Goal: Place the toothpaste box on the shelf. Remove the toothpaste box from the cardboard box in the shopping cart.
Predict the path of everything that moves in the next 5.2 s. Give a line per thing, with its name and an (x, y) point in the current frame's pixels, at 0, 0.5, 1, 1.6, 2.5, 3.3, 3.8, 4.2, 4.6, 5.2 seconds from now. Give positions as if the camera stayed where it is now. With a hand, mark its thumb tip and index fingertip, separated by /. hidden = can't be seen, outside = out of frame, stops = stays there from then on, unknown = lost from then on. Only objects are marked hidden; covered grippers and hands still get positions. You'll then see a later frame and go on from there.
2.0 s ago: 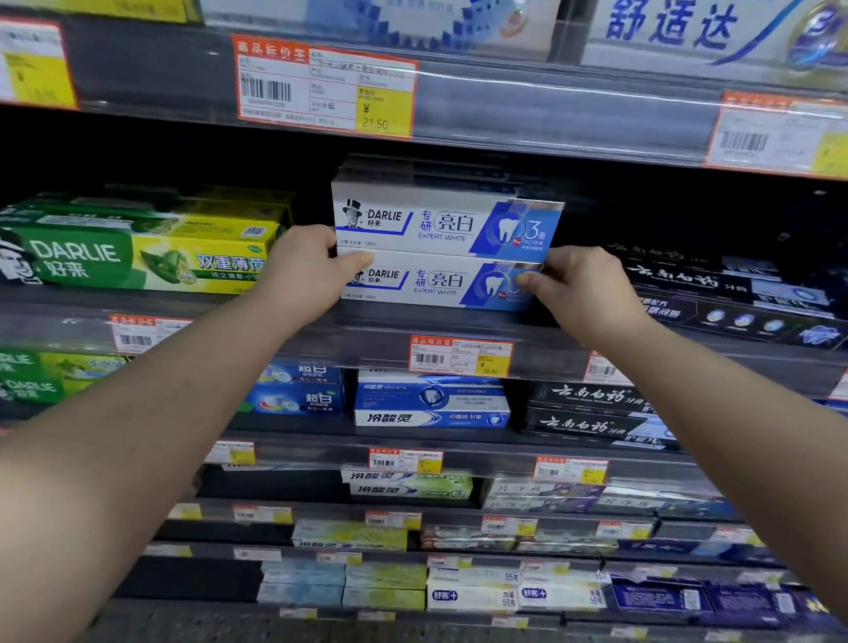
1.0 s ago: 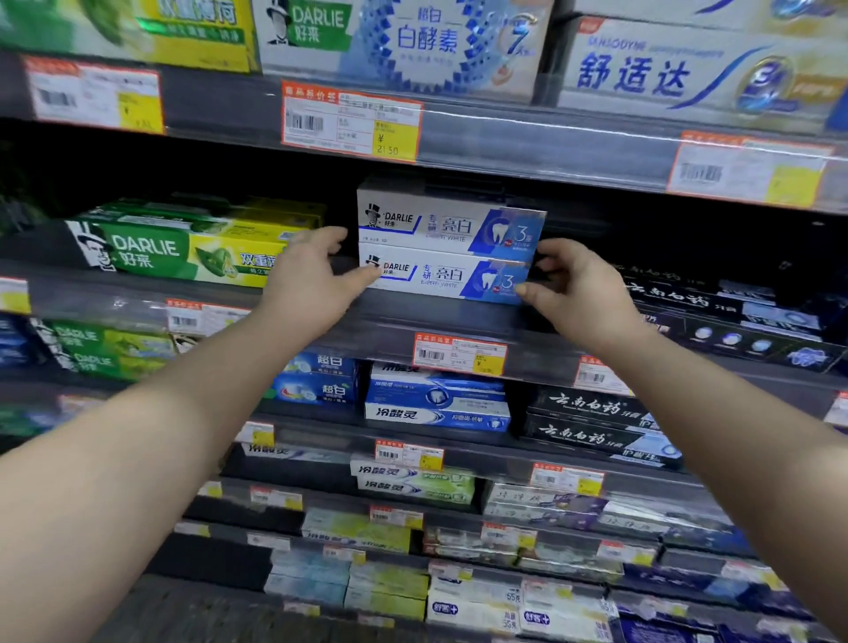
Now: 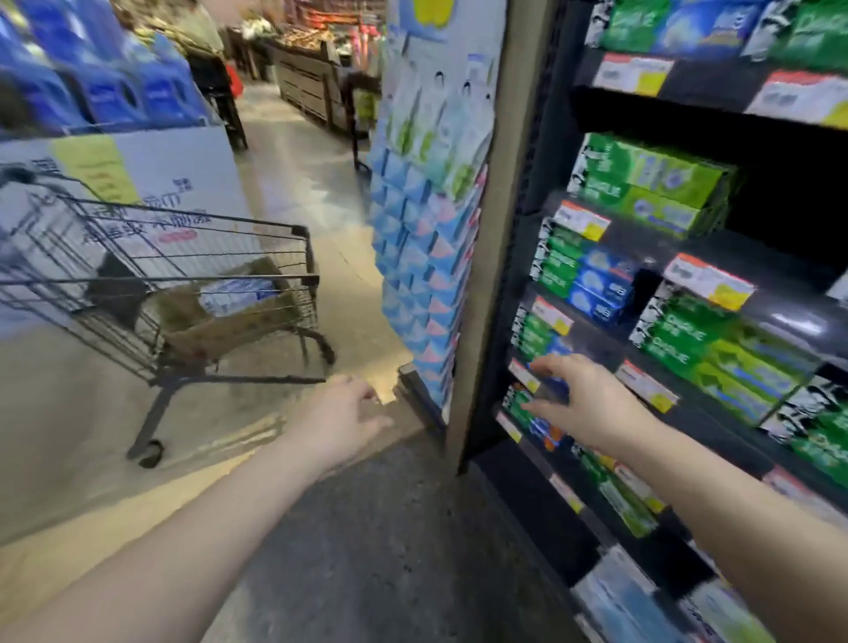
white and blue Darlie toothpaste box: hidden hidden (244, 296) (244, 296) (242, 289) (239, 259) (240, 252) (233, 237) (224, 201) (293, 185)
white and blue Darlie toothpaste box: hidden hidden (244, 297) (244, 297) (244, 297) (240, 300) (248, 307) (236, 288) (222, 252) (271, 235)
left hand: (393, 417)/(376, 398) (247, 343)/(232, 336) (237, 268)/(224, 267) (186, 235)/(180, 234) (218, 279)/(214, 277) (218, 297)/(215, 291) (227, 308)/(223, 302) (211, 285)/(210, 279) (189, 244)/(190, 236) (220, 203)/(255, 201)
right hand: (519, 397)/(523, 355) (335, 307)/(339, 285) (303, 248)/(299, 238) (237, 227)/(239, 222) (260, 286)/(261, 279) (258, 264)/(254, 252) (257, 258)/(260, 250) (252, 244)/(252, 234) (246, 210)/(249, 200) (301, 204)/(307, 186)

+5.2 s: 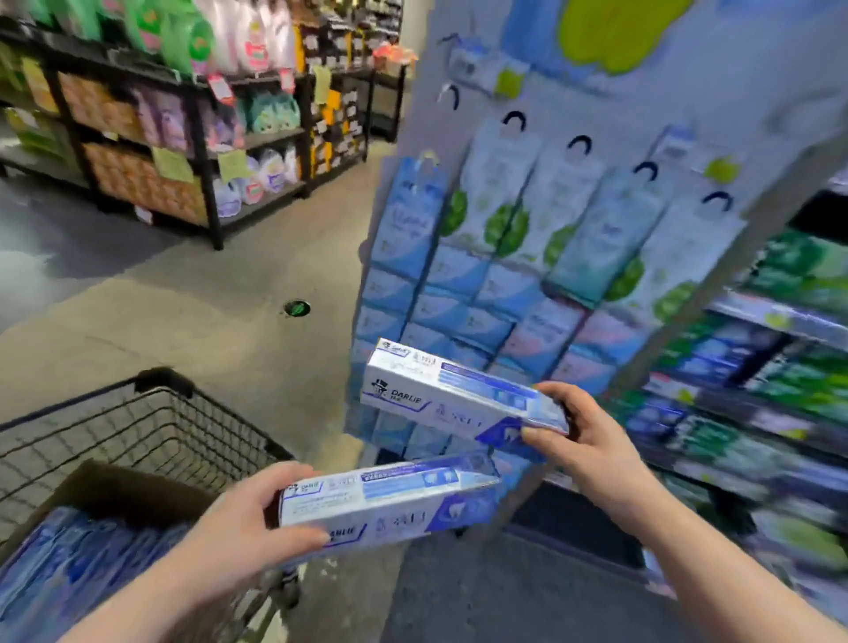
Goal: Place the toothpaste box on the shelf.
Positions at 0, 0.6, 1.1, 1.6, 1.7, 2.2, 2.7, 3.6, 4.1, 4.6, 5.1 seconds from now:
white and blue Darlie toothpaste box: (464, 402) outside outside outside outside outside outside outside outside outside outside
white and blue Darlie toothpaste box: (390, 505) outside outside outside outside outside outside outside outside outside outside
left hand: (338, 557)/(332, 462) outside outside outside outside outside outside outside outside outside outside
right hand: (515, 437)/(528, 400) outside outside outside outside outside outside outside outside outside outside

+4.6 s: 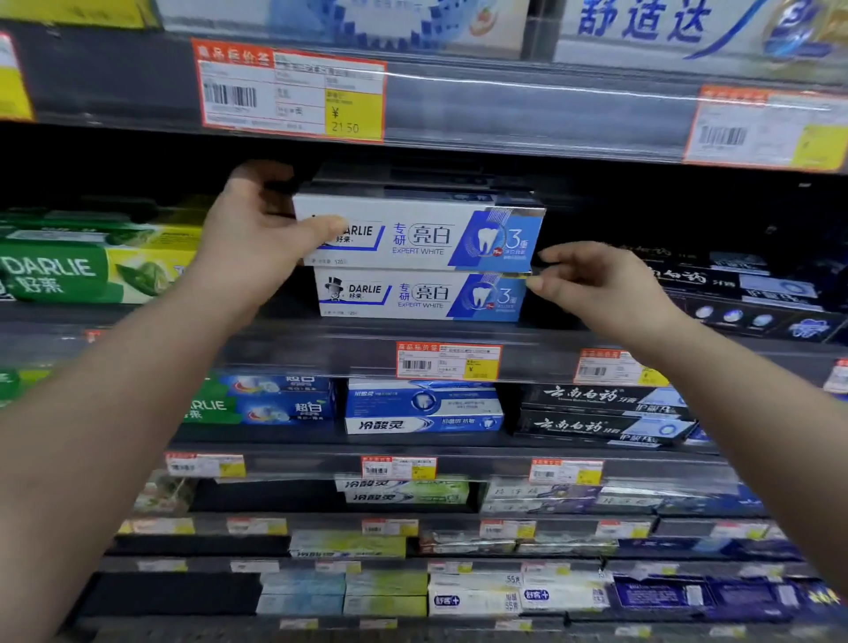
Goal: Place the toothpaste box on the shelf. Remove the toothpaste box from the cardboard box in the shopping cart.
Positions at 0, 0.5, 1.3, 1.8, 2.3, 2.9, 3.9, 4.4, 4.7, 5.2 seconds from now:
white and blue Darlie toothpaste box: (419, 294) (420, 293) (417, 283) (419, 273) (408, 276) (408, 276) hidden hidden hidden hidden
white and blue Darlie toothpaste box: (419, 231) (430, 231) (424, 222) (426, 217) (401, 226) (401, 226) hidden hidden hidden hidden
left hand: (342, 217)/(307, 173) (341, 250)/(340, 240) (352, 249)/(351, 246) (353, 243)/(344, 239) (318, 324)/(285, 299) outside unknown
right hand: (524, 277)/(533, 254) (516, 263)/(504, 256) (509, 253)/(500, 261) (502, 247)/(495, 247) (512, 270)/(516, 226) outside/(90, 580) unknown

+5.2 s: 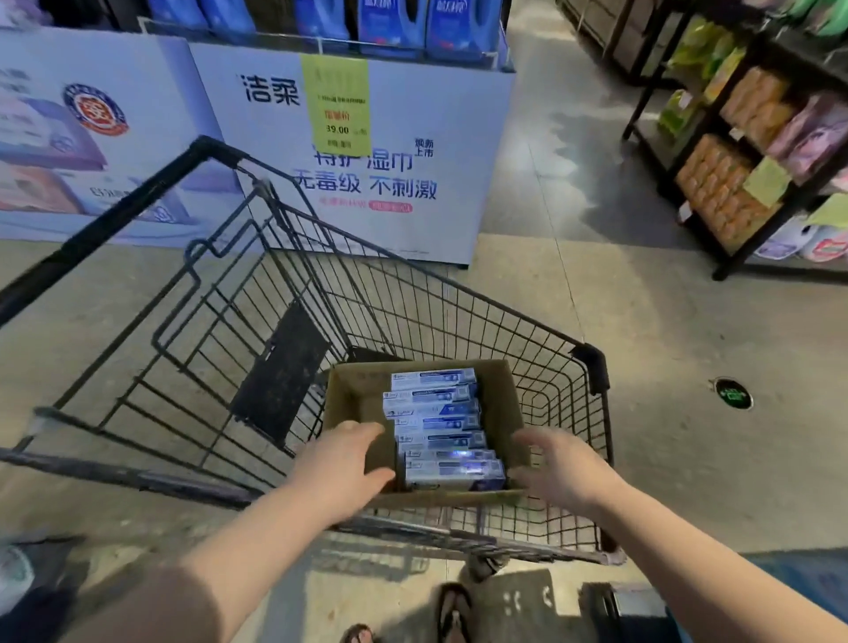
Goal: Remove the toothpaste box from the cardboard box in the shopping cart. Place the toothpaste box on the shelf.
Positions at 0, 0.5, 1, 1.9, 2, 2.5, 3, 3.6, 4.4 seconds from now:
white and blue Darlie toothpaste box: (428, 396) (428, 396) (426, 399) (470, 356) (472, 355) (469, 354) (491, 349) outside hidden
white and blue Darlie toothpaste box: (433, 379) (433, 379) (433, 379) (433, 379) (434, 381) (432, 390) (446, 402) outside hidden
left hand: (398, 463)/(386, 413) (409, 393)/(402, 365) (409, 392)/(399, 368) (414, 391)/(407, 368) (417, 395)/(408, 369) (410, 399)/(409, 379) (415, 404)/(417, 376) (578, 633)/(617, 578) unknown
right hand: (508, 467)/(504, 434) (462, 391)/(458, 370) (452, 405)/(450, 377) (490, 377)/(493, 353) (491, 376)/(496, 352) (486, 375)/(492, 350) (512, 379)/(520, 347) outside unknown

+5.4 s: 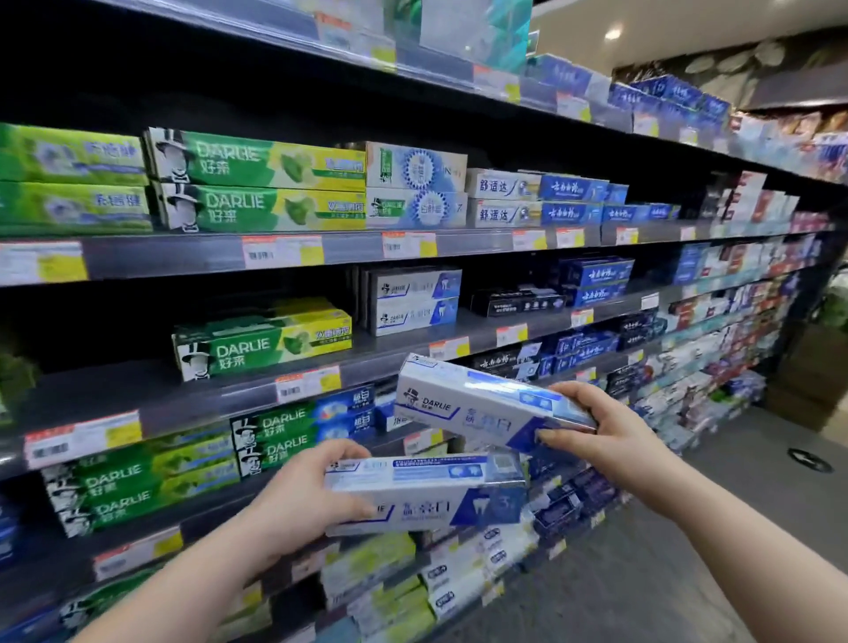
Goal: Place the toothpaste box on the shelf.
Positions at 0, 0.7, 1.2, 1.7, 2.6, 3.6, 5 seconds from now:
white and blue Darlie toothpaste box: (496, 407) (469, 299) (442, 313) (434, 315) (435, 319) (436, 320) (421, 314)
white and blue Darlie toothpaste box: (425, 492) (464, 369) (474, 347) (459, 348) (437, 287) (433, 291) (420, 288)
left hand: (379, 510)/(372, 465) (428, 402)/(419, 370) (456, 376)/(426, 361) (429, 380)/(420, 354) (410, 295)/(396, 276) (405, 322)/(396, 312) (393, 326)/(376, 311)
right hand: (536, 433)/(538, 396) (484, 310)/(475, 290) (459, 324)/(448, 300) (457, 321)/(460, 310) (493, 314)/(494, 305) (458, 305)/(451, 300) (447, 300)/(444, 301)

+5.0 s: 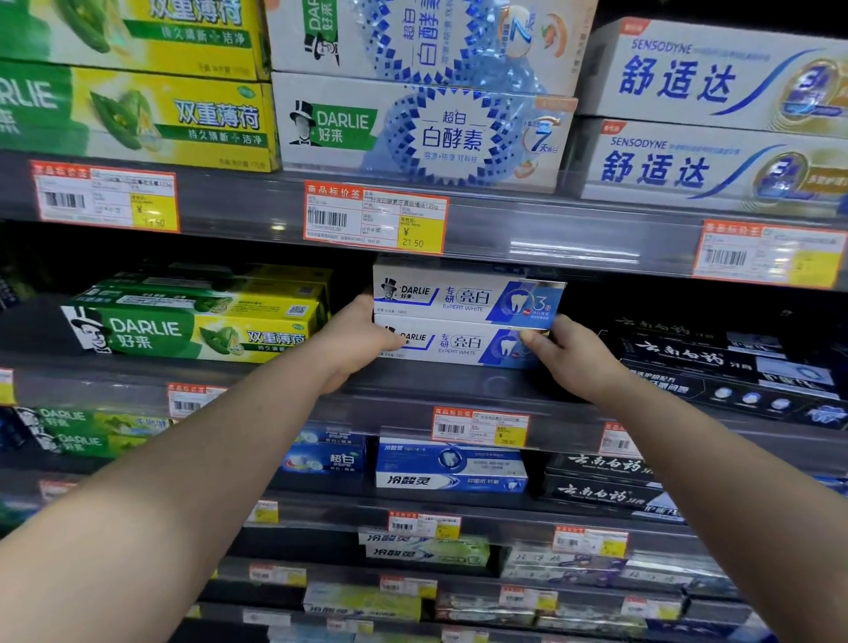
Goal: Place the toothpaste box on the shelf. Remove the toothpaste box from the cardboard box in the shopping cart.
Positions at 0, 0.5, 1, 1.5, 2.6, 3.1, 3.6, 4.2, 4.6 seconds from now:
white and blue Darlie toothpaste box: (458, 343) (461, 345) (472, 356) hidden hidden hidden hidden hidden hidden
left hand: (402, 348)/(397, 314) (407, 334)/(385, 293) (294, 496)/(256, 428) outside unknown
right hand: (523, 329)/(528, 328) (527, 343)/(550, 306) (405, 443)/(409, 373) outside unknown

